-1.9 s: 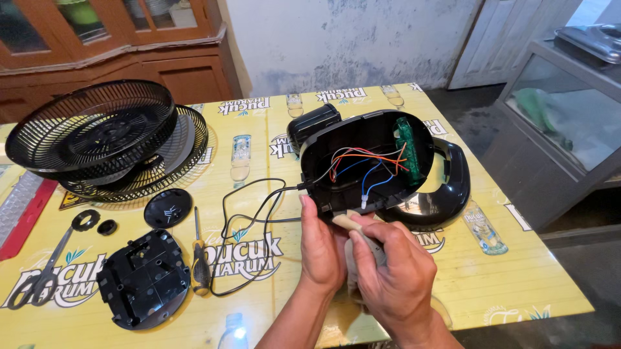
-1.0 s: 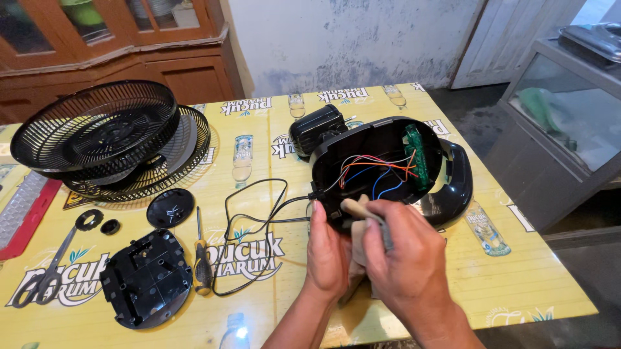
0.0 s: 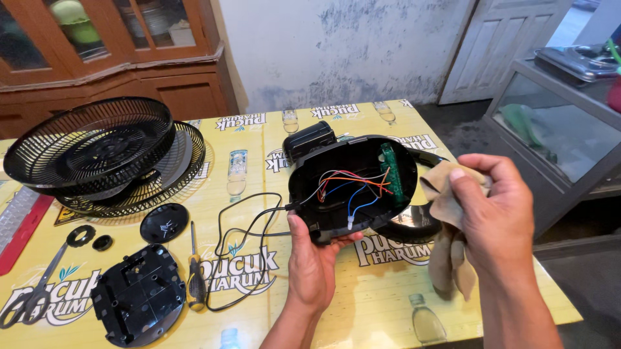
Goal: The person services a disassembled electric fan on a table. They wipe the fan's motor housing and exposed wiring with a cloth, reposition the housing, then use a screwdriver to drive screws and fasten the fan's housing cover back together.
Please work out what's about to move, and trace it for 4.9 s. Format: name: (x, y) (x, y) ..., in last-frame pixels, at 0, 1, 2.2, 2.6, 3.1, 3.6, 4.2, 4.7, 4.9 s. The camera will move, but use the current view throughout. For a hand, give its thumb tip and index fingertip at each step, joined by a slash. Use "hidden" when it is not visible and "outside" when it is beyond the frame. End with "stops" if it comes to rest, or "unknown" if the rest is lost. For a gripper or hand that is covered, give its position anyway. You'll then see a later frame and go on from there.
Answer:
black fan body with exposed wiring: (353, 186) (347, 188) (352, 184) (330, 176) (355, 152) (348, 163) (351, 164) (349, 169) (358, 172)
beige wiping cloth: (449, 223) (415, 223) (438, 187) (361, 261) (317, 183) (370, 261) (347, 235) (352, 258) (347, 257)
left hand: (289, 217)/(335, 204) (288, 215)/(323, 201) (290, 213)/(332, 203) (298, 204)/(325, 182) (299, 189)/(322, 174) (323, 185)/(312, 183) (339, 197)/(317, 187) (333, 200)/(318, 193) (336, 202)/(320, 193)
right hand: (456, 172)/(460, 163) (404, 159)/(415, 152) (447, 138)/(445, 120) (352, 158)/(360, 148) (327, 197)/(332, 186) (362, 214)/(363, 200) (355, 213)/(361, 194) (366, 217)/(373, 197) (347, 228)/(351, 215)

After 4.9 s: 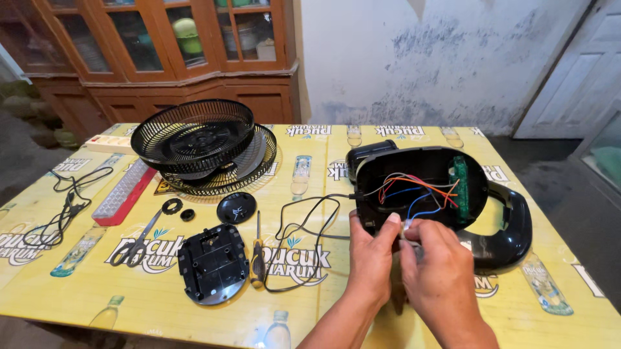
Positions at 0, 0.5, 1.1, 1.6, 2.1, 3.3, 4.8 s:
black fan body with exposed wiring: (420, 191) (406, 185) (414, 166) (411, 166) (405, 174) (388, 183) (380, 187)
beige wiping cloth: (400, 271) (416, 259) (411, 237) (412, 241) (402, 290) (436, 245) (443, 241)
left hand: (394, 216)/(378, 205) (377, 210)/(369, 201) (391, 196)/(377, 184) (388, 198)/(373, 184) (378, 201)/(370, 194) (392, 216)/(370, 200) (383, 221)/(361, 204)
right hand: (403, 243)/(409, 230) (437, 236)/(447, 224) (427, 215)/(441, 195) (432, 207)/(439, 193) (424, 258)/(437, 248) (457, 192)/(458, 173) (452, 190)/(456, 175)

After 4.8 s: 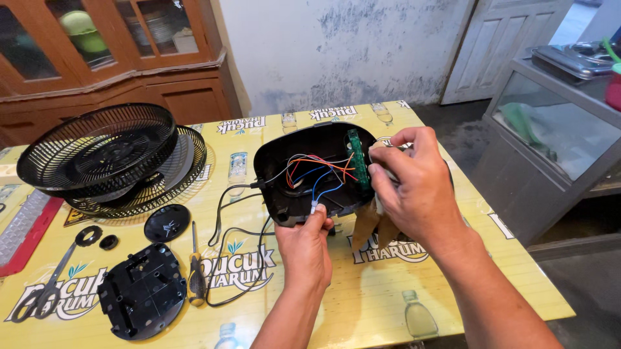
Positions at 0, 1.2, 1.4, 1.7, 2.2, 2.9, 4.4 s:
black fan body with exposed wiring: (315, 174) (322, 190) (323, 187) (371, 162) (344, 153) (342, 146) (336, 133)
beige wiping cloth: (374, 218) (332, 268) (326, 267) (321, 272) (333, 274) (333, 291) (354, 292)
left hand: (323, 207)/(300, 193) (344, 228)/(331, 197) (356, 241)/(315, 208) (354, 234)/(318, 198) (325, 188)/(305, 167) (276, 181)/(310, 159) (262, 174)/(297, 152)
right hand: (375, 168)/(377, 153) (325, 169)/(339, 160) (320, 170)/(334, 167) (313, 187)/(317, 182) (366, 184)/(360, 181) (306, 210)/(294, 160) (330, 220)/(317, 172)

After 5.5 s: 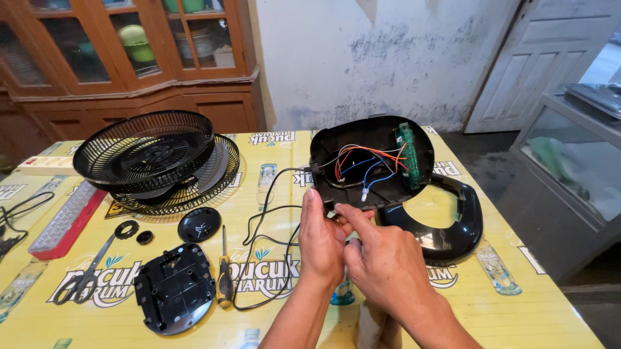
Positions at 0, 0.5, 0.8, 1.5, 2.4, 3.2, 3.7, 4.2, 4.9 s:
black fan body with exposed wiring: (372, 163) (360, 174) (354, 182) (365, 179) (377, 172) (376, 174) (374, 172) (370, 177) (372, 186)
beige wiping cloth: (376, 325) (426, 261) (420, 252) (410, 255) (412, 251) (412, 255) (410, 256) (385, 278) (356, 315)
left hand: (308, 193)/(332, 188) (302, 201)/(327, 198) (295, 207)/(322, 204) (313, 196)/(326, 199) (329, 185)/(334, 193) (327, 187)/(333, 195) (325, 185)/(331, 192) (319, 190)/(328, 191) (323, 202)/(329, 200)
right hand: (354, 241)/(339, 203) (447, 166)/(434, 165) (418, 168)/(420, 183) (428, 175)/(418, 189) (443, 165)/(428, 179) (443, 166)/(428, 180) (469, 174)/(441, 185) (404, 251)/(401, 247) (373, 289)/(372, 277)

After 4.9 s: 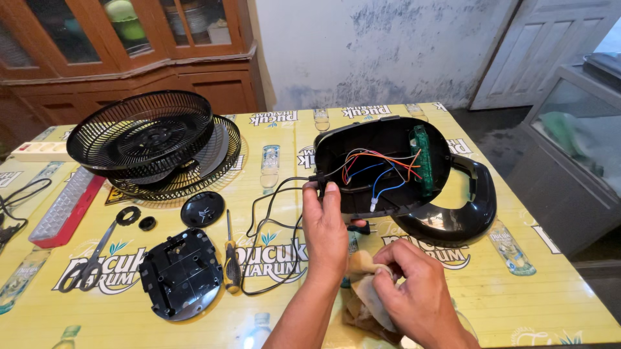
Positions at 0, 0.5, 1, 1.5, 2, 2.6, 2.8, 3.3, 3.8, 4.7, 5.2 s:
black fan body with exposed wiring: (382, 167) (389, 146) (389, 158) (388, 197) (389, 222) (386, 220) (382, 197) (383, 157) (380, 149) (375, 158) (374, 159)
beige wiping cloth: (367, 299) (376, 311) stops
left hand: (330, 185)/(336, 183) (335, 165)/(345, 160) (335, 176)/(345, 173) (336, 223)/(337, 212) (339, 246)/(339, 233) (336, 242)/(338, 231) (332, 221)/(334, 215) (333, 175)/(338, 176) (327, 168)/(335, 168) (320, 174)/(331, 169) (319, 174)/(330, 170)
right hand: (383, 272)/(382, 260) (404, 216)/(401, 190) (392, 219)/(391, 189) (357, 256)/(350, 237) (355, 274)/(347, 242) (354, 272)/(355, 237) (351, 263)/(348, 231) (356, 249)/(348, 214) (367, 242)/(359, 216) (379, 222)/(371, 178) (389, 223)/(404, 182)

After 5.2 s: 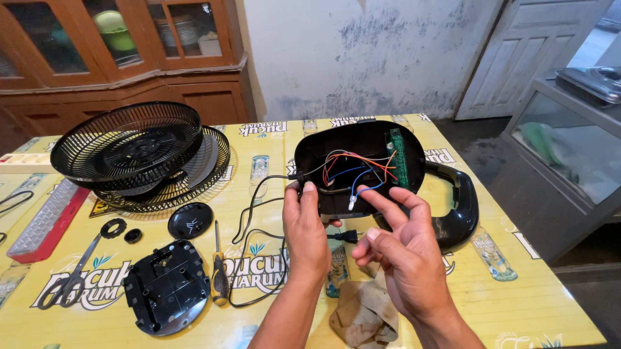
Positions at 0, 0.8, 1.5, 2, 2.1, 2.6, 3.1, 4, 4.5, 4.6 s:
black fan body with exposed wiring: (360, 169) (360, 172) (353, 181) (353, 190) (355, 190) (365, 194) (358, 200) (354, 216) (355, 233) (357, 235)
left hand: (307, 184)/(318, 179) (307, 185)/(316, 181) (301, 193)/(311, 188) (282, 201)/(309, 197) (284, 201)/(311, 199) (301, 206)/(320, 212) (294, 209)/(310, 218) (285, 241)/(311, 233) (293, 253)/(310, 250) (297, 255)/(310, 252)
right hand: (375, 231)/(390, 191) (389, 229)/(394, 195) (407, 202)/(388, 201) (408, 211)/(388, 209) (410, 211)/(391, 211) (419, 214)/(402, 217) (397, 231)/(386, 248) (377, 256)/(365, 243) (374, 276)/(368, 254) (375, 279)/(372, 256)

